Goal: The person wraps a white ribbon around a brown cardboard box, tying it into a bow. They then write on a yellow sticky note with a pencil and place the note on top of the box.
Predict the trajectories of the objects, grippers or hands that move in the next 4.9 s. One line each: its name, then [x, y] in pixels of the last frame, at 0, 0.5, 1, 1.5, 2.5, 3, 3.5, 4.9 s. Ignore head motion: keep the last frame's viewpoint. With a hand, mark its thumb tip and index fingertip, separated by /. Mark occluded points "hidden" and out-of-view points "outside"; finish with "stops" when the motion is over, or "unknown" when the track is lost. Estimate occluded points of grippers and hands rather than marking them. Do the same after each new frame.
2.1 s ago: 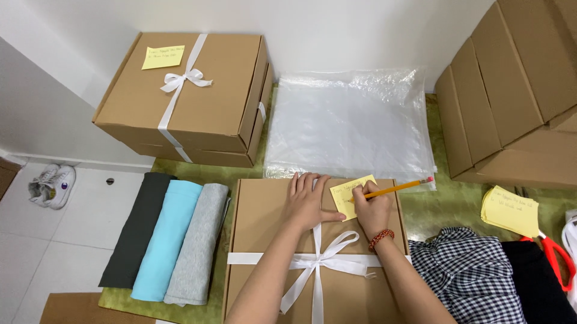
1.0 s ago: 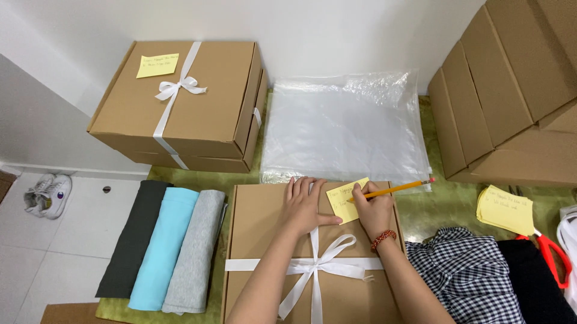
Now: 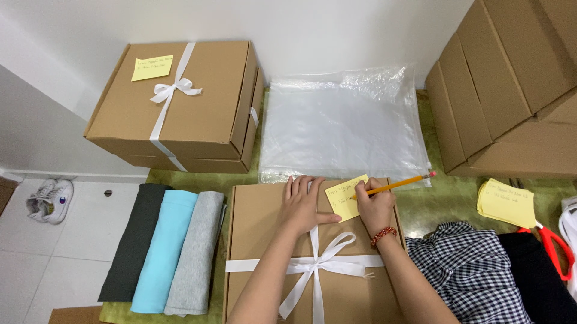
yellow pencil: [393, 186] [393, 186] [396, 187] [399, 190] [400, 190] [404, 186] [407, 187] [409, 188]
right hand: [363, 183]/[365, 196] [365, 186]/[366, 199] [365, 184]/[368, 198] [369, 184]/[367, 197] [369, 183]/[367, 197] [372, 181]/[370, 195] [373, 186]/[373, 197] [378, 180]/[377, 193]

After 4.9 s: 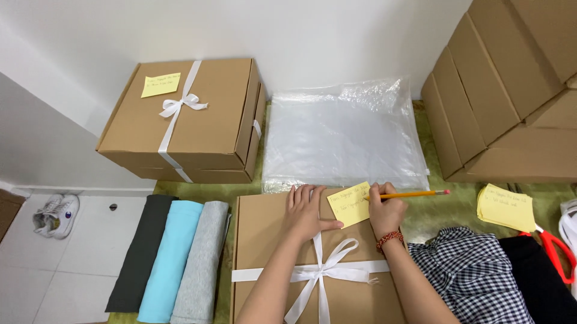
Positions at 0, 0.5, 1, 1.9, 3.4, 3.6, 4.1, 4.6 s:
yellow pencil: [408, 194] [446, 201] [448, 204] [438, 219] stops
yellow sticky note with handwriting: [351, 204] [351, 204] [358, 208] [355, 210] [413, 226] [382, 220] [280, 237] [292, 249]
yellow sticky note pad: [352, 205] [352, 205] [359, 210] [357, 213] [459, 201] [460, 204] [460, 218] [460, 218]
left hand: [344, 228]/[324, 188] [338, 232]/[322, 190] [367, 236]/[356, 212] [352, 214]/[353, 215] [405, 235]/[412, 235] [379, 230]/[385, 231] [280, 251]/[291, 244] [284, 259]/[289, 245]
right hand: [377, 187]/[376, 200] [418, 194]/[416, 204] [434, 209]/[457, 215] [370, 216]/[377, 208] [469, 213]/[474, 216] [468, 212]/[485, 218] [304, 217]/[307, 222] [306, 222]/[306, 220]

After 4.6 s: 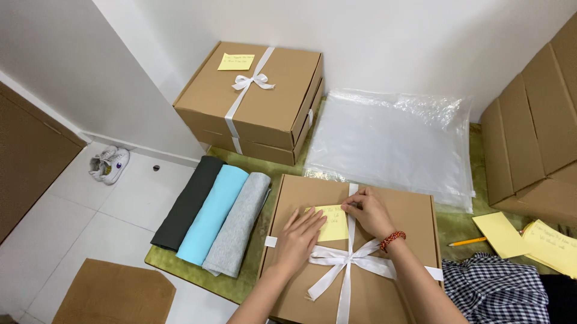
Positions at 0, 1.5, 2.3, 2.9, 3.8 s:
left hand: [318, 230]/[326, 219] [312, 227]/[305, 203] [310, 231]/[308, 211] [308, 218]/[306, 202] [277, 201]/[273, 212]
right hand: [343, 206]/[342, 205] [337, 225]/[347, 200] [340, 233]/[347, 213] [431, 236]/[447, 222] [436, 273]/[427, 270]

